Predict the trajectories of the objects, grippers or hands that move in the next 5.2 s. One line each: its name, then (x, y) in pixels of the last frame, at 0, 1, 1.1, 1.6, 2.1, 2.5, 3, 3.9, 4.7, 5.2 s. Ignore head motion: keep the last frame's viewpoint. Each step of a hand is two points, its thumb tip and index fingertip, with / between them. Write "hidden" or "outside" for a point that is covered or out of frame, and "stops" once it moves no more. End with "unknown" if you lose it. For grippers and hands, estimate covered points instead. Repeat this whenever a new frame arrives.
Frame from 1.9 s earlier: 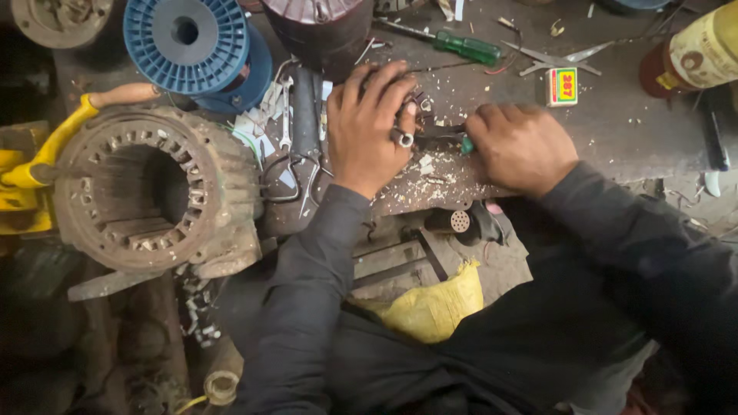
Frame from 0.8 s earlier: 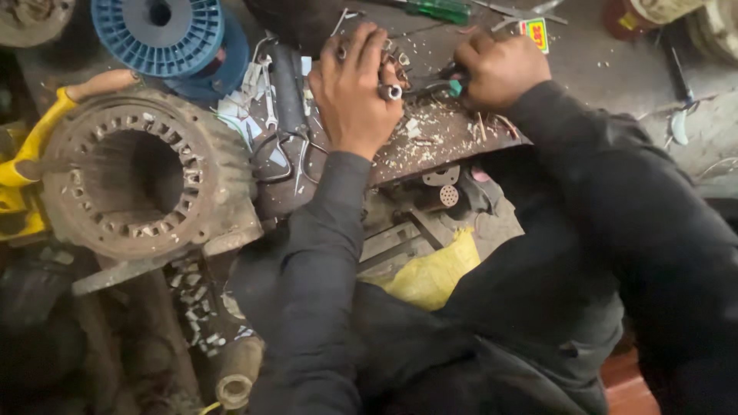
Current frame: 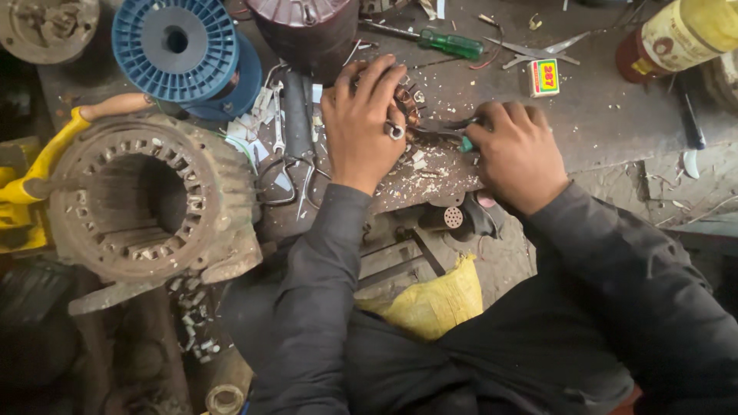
green-handled pliers: (464, 135) (469, 111) (468, 111) (468, 104) (468, 101) (476, 121) (479, 124) (463, 128) (463, 126) (508, 126)
left hand: (387, 108)/(398, 70) (388, 109)/(392, 66) (386, 110)/(390, 65) (388, 110)/(391, 65) (389, 121)/(386, 73) (388, 116)/(396, 71) (392, 113)/(400, 68) (390, 114)/(398, 69) (392, 111)/(396, 57) (389, 111)/(357, 57)
right hand: (482, 153)/(472, 134) (484, 111)/(472, 77) (487, 105)/(476, 76) (477, 106)/(490, 77) (484, 102)/(485, 76) (489, 116)/(494, 95) (501, 137)/(494, 116) (486, 146)/(475, 130) (475, 135)/(475, 109) (519, 145)/(540, 107)

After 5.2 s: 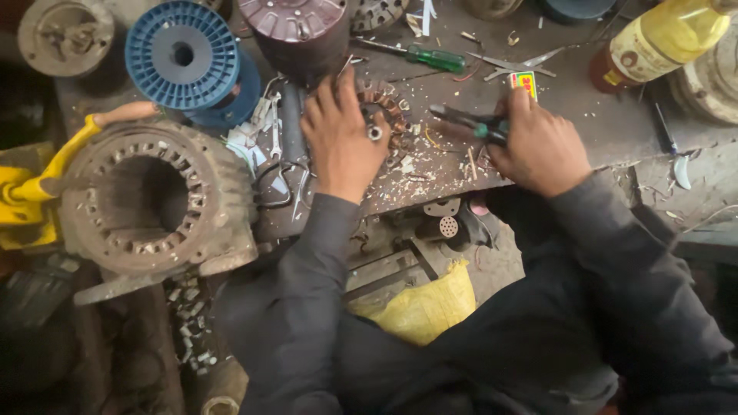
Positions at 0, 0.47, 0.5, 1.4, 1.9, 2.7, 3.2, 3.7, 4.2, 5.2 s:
small copper-wound stator with shaft: (371, 127) (371, 116) (369, 115) (374, 125) (379, 112) (374, 116) (380, 117) (378, 117) (373, 113) (371, 114)
green-handled pliers: (482, 127) (452, 118) (452, 118) (460, 121) (462, 122) (458, 113) (455, 123) (457, 121) (455, 118) (454, 124)
left hand: (374, 116)/(344, 69) (382, 118)/(358, 78) (382, 117)/(359, 77) (369, 127)/(363, 83) (379, 126)/(366, 89) (386, 111)/(379, 66) (389, 117)/(384, 78) (390, 114)/(376, 64) (384, 108)/(386, 69) (383, 108)/(389, 73)
right hand: (493, 144)/(508, 109) (472, 135)/(461, 120) (471, 134)/(460, 120) (475, 140)/(462, 120) (482, 138)/(467, 123) (486, 136)/(464, 109) (480, 136)/(461, 117) (481, 136)/(464, 118) (478, 135)/(464, 117) (478, 139)/(464, 124)

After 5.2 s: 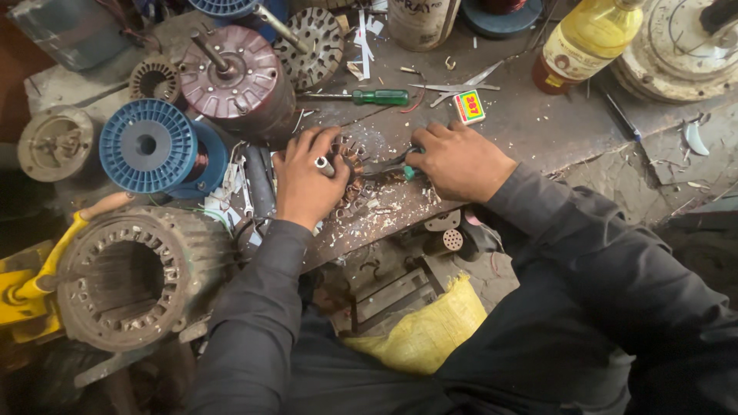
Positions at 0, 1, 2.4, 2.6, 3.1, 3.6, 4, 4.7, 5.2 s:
right hand: (434, 173)/(418, 161) (433, 170)/(421, 158) (424, 163)/(420, 136) (428, 162)/(421, 137) (444, 160)/(421, 137) (433, 159)/(418, 142) (433, 157)/(422, 136) (427, 163)/(422, 135) (428, 157)/(422, 129)

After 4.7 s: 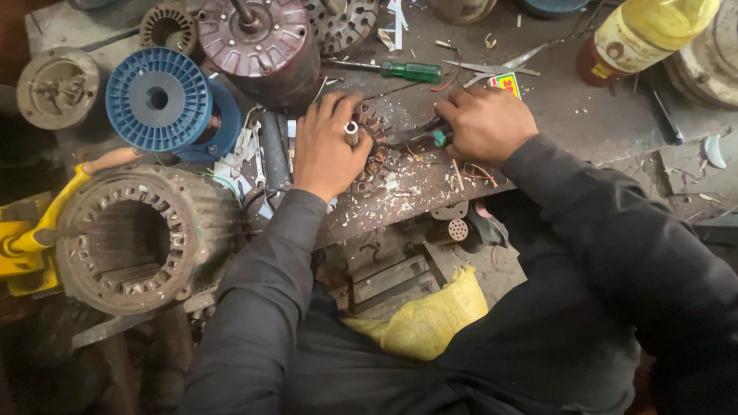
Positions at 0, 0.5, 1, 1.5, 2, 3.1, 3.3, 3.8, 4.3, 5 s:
small copper-wound stator with shaft: (352, 142) (349, 143) (346, 143) (348, 140) (352, 147) (351, 157) (349, 150) (346, 140) (345, 157) (347, 162)
green-handled pliers: (436, 131) (434, 128) (430, 133) (423, 137) (424, 152) (424, 145) (424, 134) (426, 119) (421, 149) (414, 156)
left hand: (365, 135)/(359, 97) (362, 133)/(357, 97) (360, 134)/(354, 98) (360, 135)/(352, 97) (360, 141)/(361, 102) (357, 135)/(352, 106) (356, 130)/(348, 102) (352, 124)/(344, 92) (350, 138)/(354, 113) (352, 136)/(355, 115)
right hand: (451, 145)/(450, 114) (453, 138)/(452, 108) (456, 142)/(446, 131) (439, 148)/(436, 140) (432, 166)/(430, 156) (429, 159)/(442, 133) (422, 149)/(440, 123) (424, 134)/(437, 103) (436, 164)/(442, 133) (434, 172)/(423, 148)

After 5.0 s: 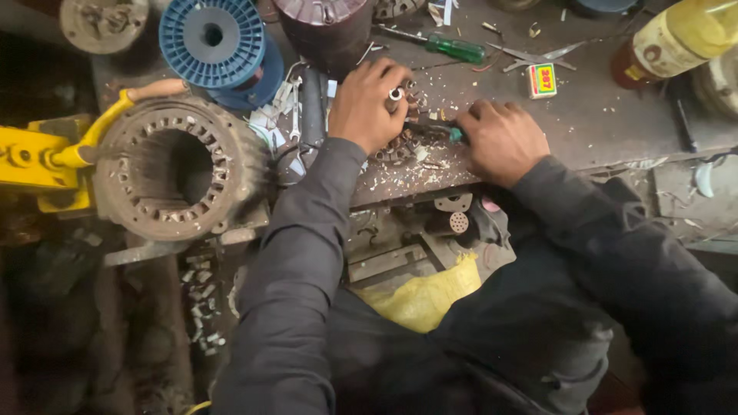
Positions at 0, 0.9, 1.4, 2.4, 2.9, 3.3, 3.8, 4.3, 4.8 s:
small copper-wound stator with shaft: (390, 124) (391, 111) (390, 111) (389, 113) (392, 113) (392, 113) (392, 109) (397, 108) (399, 102)
green-handled pliers: (454, 129) (466, 106) (458, 112) (461, 125) (476, 130) (469, 129) (473, 121) (476, 118) (485, 110)
left hand: (400, 99)/(407, 78) (398, 87)/(399, 60) (401, 86)/(402, 62) (401, 92)/(416, 67) (402, 92)/(416, 67) (403, 93)/(416, 68) (403, 93)/(413, 65) (410, 95)/(416, 61) (406, 93)/(423, 62)
right hand: (472, 147)/(465, 122) (473, 119)/(484, 100) (468, 121)/(479, 97) (480, 147)/(468, 126) (491, 149)/(483, 134) (490, 145)/(483, 131) (489, 125)/(486, 102) stops

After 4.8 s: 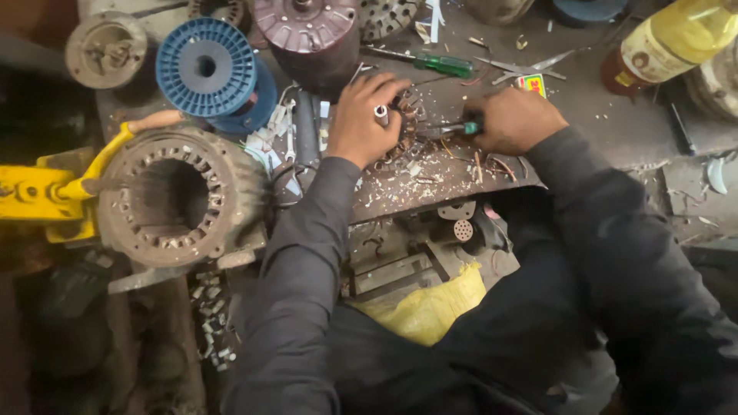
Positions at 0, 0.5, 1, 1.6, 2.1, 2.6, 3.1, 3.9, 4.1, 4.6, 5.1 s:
small copper-wound stator with shaft: (385, 123) (389, 130) (388, 131) (391, 130) (393, 132) (389, 132) (397, 131) (408, 123) (407, 125) (401, 124) (400, 123)
green-handled pliers: (468, 124) (468, 134) (453, 140) (457, 137) (460, 135) (456, 141) (483, 164) (500, 121) (496, 117) (475, 120) (474, 121)
left hand: (391, 114)/(405, 85) (396, 115)/(404, 87) (394, 116)/(405, 88) (398, 118)/(406, 87) (401, 117)/(404, 83) (399, 115)/(415, 86) (404, 114)/(414, 78) (412, 131)/(416, 79) (402, 132)/(404, 84) (401, 125)/(378, 99) (415, 108)/(395, 94)
right hand: (471, 141)/(474, 119) (494, 147)/(480, 135) (475, 153)/(464, 140) (469, 143)/(477, 125) (465, 146)/(473, 124) (468, 153)/(474, 133) (486, 177)/(507, 159) (485, 134)/(513, 131) (475, 130)/(493, 125) (457, 133)/(478, 127) (457, 133)/(477, 127)

